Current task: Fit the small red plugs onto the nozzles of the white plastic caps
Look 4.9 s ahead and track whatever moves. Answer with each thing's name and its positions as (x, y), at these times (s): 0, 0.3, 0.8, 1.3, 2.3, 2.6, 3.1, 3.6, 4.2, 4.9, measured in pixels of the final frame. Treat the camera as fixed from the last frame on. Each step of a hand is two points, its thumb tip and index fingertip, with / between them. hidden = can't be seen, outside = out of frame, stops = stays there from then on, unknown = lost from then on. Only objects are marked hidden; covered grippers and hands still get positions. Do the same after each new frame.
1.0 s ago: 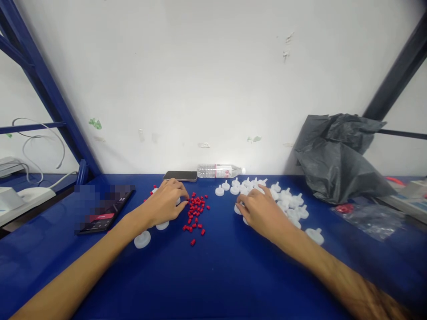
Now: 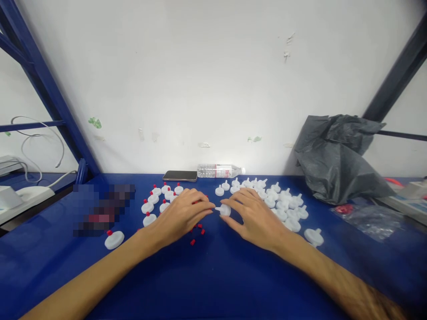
white plastic cap with nozzle: (224, 210) (223, 213) (222, 210) (223, 209) (219, 212) (201, 184) hidden hidden hidden hidden
white plastic cap with nozzle: hidden hidden hidden hidden hidden (246, 219) (246, 219) (246, 219) (246, 219) (223, 216)
left hand: (209, 210)/(214, 209) (211, 213)/(217, 213) (209, 209)/(216, 206) (206, 207)/(219, 205) (210, 209)/(213, 215) (190, 180)/(192, 184) (158, 193)/(157, 197) (169, 178)/(165, 185) (198, 185)/(197, 193) (190, 191)/(192, 196)
right hand: (224, 215)/(220, 204) (222, 217)/(219, 206) (221, 218)/(215, 203) (222, 215)/(215, 201) (221, 218)/(212, 202) (226, 209)/(220, 187) (233, 207)/(220, 199) (240, 195)/(230, 191) (249, 194)/(250, 200) (222, 216)/(220, 204)

